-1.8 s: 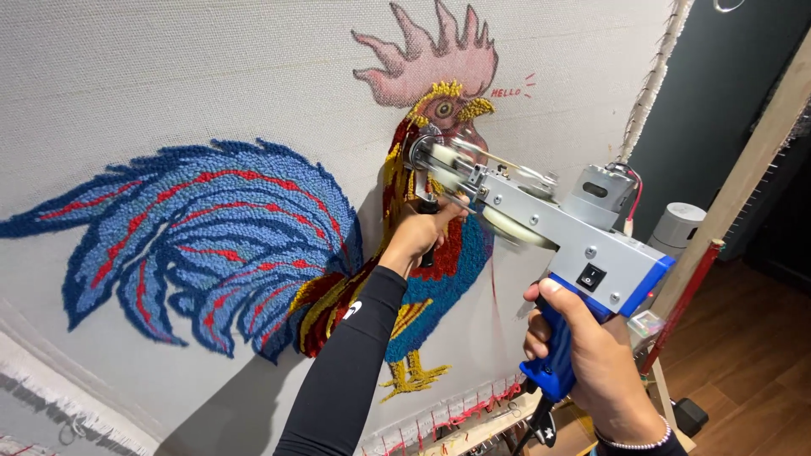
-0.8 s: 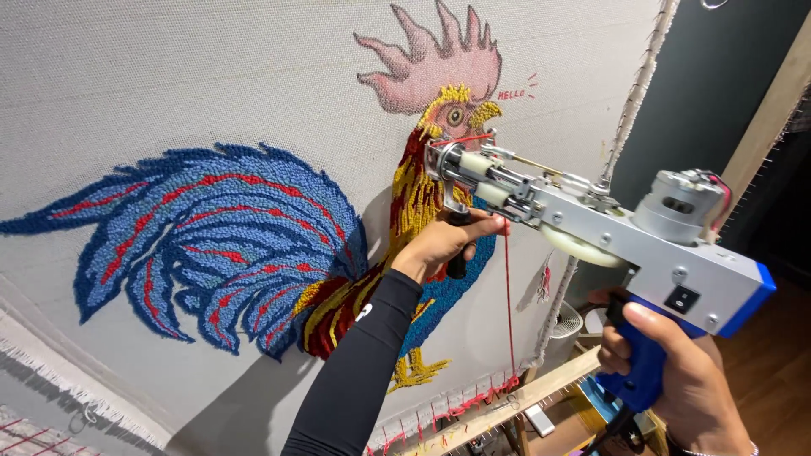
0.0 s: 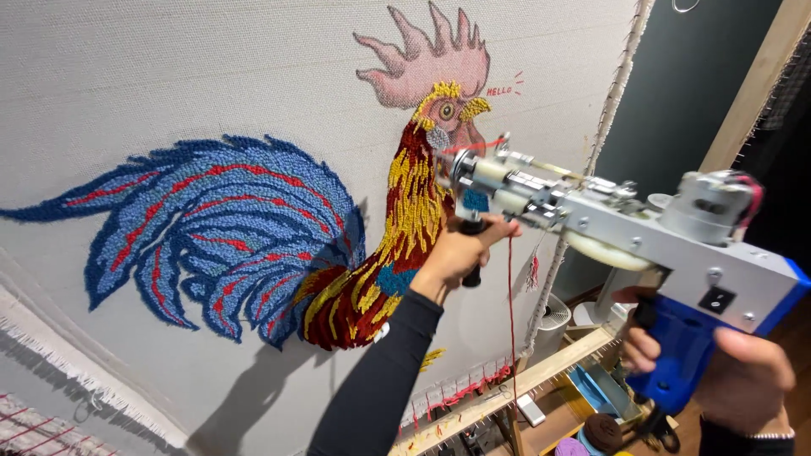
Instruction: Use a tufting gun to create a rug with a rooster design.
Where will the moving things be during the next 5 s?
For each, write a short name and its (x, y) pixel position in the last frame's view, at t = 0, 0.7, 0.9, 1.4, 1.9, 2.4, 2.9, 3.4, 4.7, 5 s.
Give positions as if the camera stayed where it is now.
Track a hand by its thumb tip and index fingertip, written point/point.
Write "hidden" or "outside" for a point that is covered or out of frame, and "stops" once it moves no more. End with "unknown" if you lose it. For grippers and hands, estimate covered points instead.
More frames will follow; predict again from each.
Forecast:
silver and blue tufting gun: (641, 243) (425, 307) (418, 359) (169, 366) (355, 390) (466, 333) (634, 294) (623, 275) (600, 238) (601, 238)
red yarn strand: (511, 304) (388, 397) (380, 425) (362, 404) (466, 369) (632, 314) (509, 364) (506, 333) (471, 298) (470, 295)
left hand: (511, 226)/(515, 233) (347, 296)/(343, 289) (339, 332)/(334, 315) (92, 388)/(101, 394) (280, 417)/(279, 421) (387, 374)/(383, 374) (496, 306)/(500, 302) (505, 279)/(506, 274) (483, 227)/(481, 234) (485, 227)/(480, 235)
right hand: (698, 320)/(627, 296) (453, 421)/(449, 405) outside (641, 436)/(644, 446) unknown

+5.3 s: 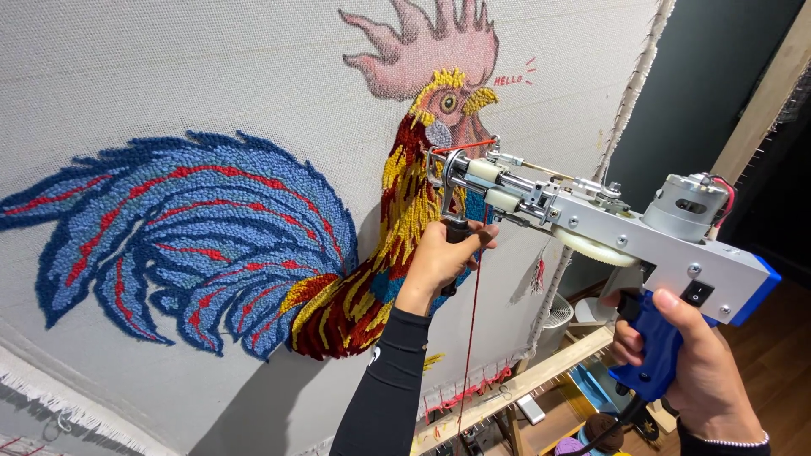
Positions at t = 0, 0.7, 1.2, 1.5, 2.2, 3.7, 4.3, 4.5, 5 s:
silver and blue tufting gun: (639, 247) (613, 234) (571, 237) (567, 233) (546, 233) (627, 246) stops
red yarn strand: (474, 310) (469, 313) (454, 311) (461, 312) (455, 313) (470, 331) stops
left hand: (493, 230)/(486, 239) (483, 220)/(478, 228) (461, 206)/(457, 213) (456, 205)/(458, 206) (447, 202)/(455, 203) (481, 244)/(489, 246) (481, 247)/(488, 252) stops
right hand: (658, 295)/(613, 303) (631, 283)/(600, 294) (571, 280)/(538, 295) (564, 275)/(542, 294) (551, 285)/(553, 295) (651, 303)/(610, 308) stops

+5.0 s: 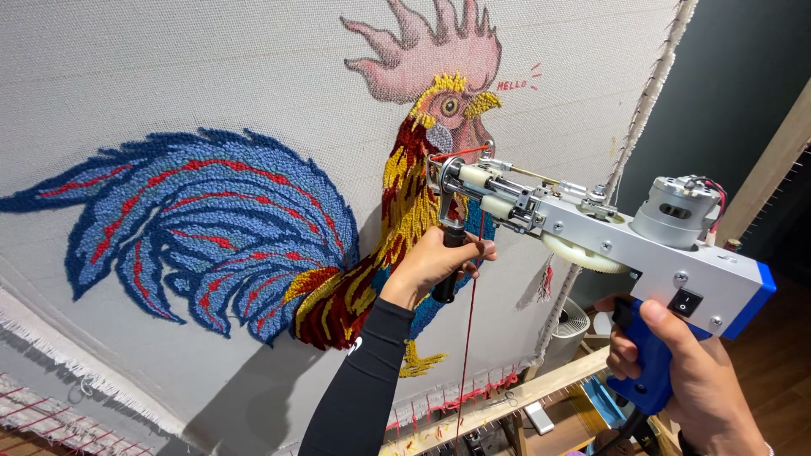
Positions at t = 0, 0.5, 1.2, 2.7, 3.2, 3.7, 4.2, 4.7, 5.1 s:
silver and blue tufting gun: (625, 250) (625, 251) (578, 238) (556, 239) (567, 234) (676, 247) (531, 247) (454, 284) (453, 294)
red yarn strand: (470, 323) (470, 322) (458, 313) (453, 311) (472, 304) (496, 312) (430, 340) (374, 383) (368, 384)
left hand: (489, 245)/(489, 253) (487, 245)/(489, 253) (469, 223)/(467, 231) (455, 203)/(456, 206) (455, 196)/(460, 199) (516, 219)/(525, 221) (406, 258)/(413, 264) (346, 289)/(348, 291) (341, 294)/(342, 294)
right hand: (644, 303)/(605, 310) (645, 302)/(606, 309) (589, 293)/(573, 302) (545, 286)/(536, 298) (561, 281)/(545, 295) (700, 310)/(639, 301) (685, 238)/(538, 237) (435, 170)/(438, 161) (429, 165)/(437, 160)

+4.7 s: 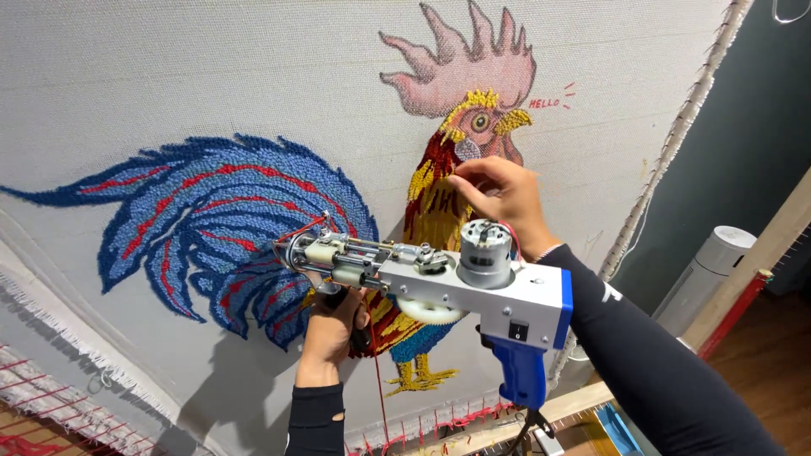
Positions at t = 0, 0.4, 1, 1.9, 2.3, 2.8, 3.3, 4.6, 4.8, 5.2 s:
silver and blue tufting gun: (466, 294) (465, 304) (476, 310) (621, 283) (702, 277) (693, 269) (694, 267) (701, 301) (694, 294) (683, 287)
red yarn strand: (380, 383) (374, 383) (382, 384) (461, 347) (504, 341) (498, 336) (501, 335) (513, 344) (510, 343) (506, 339)
left hand: (360, 289)/(362, 291) (356, 294)/(356, 293) (363, 295)/(363, 299) (474, 252)/(482, 252) (537, 236)/(543, 241) (534, 233)/(541, 239) (531, 242)/(541, 245) (545, 259)/(545, 266) (541, 256)/(540, 263) (535, 251)/(535, 256)
right hand: (456, 181)/(460, 173) (451, 175)/(459, 171) (465, 173)/(470, 169) (663, 359)/(620, 332) (701, 340)/(668, 330) (693, 328)/(664, 324) (697, 328)/(666, 322) (706, 358)/(682, 353) (697, 350)/(672, 347) (686, 342)/(665, 340)

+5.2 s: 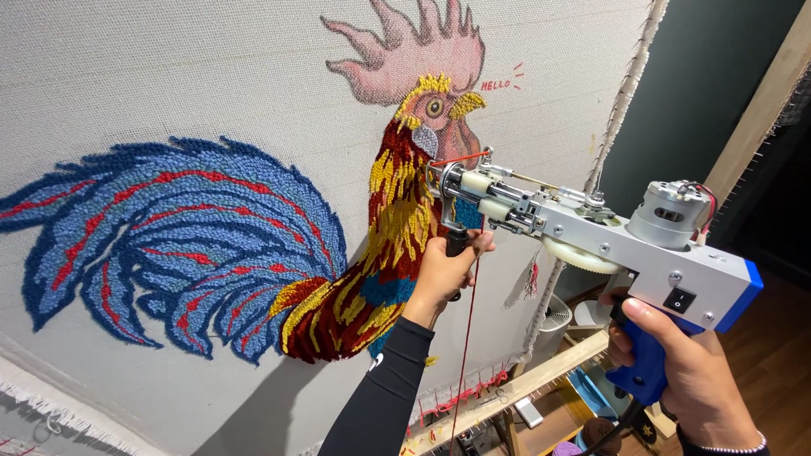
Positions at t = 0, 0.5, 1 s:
silver and blue tufting gun: (621, 253) (568, 242) (547, 247)
red yarn strand: (469, 327) (449, 327) (450, 327)
left hand: (486, 236)/(487, 242) (468, 217)/(470, 220) (460, 213)/(465, 214)
right hand: (628, 303)/(610, 305) (569, 288)/(572, 296) (548, 293)/(558, 284)

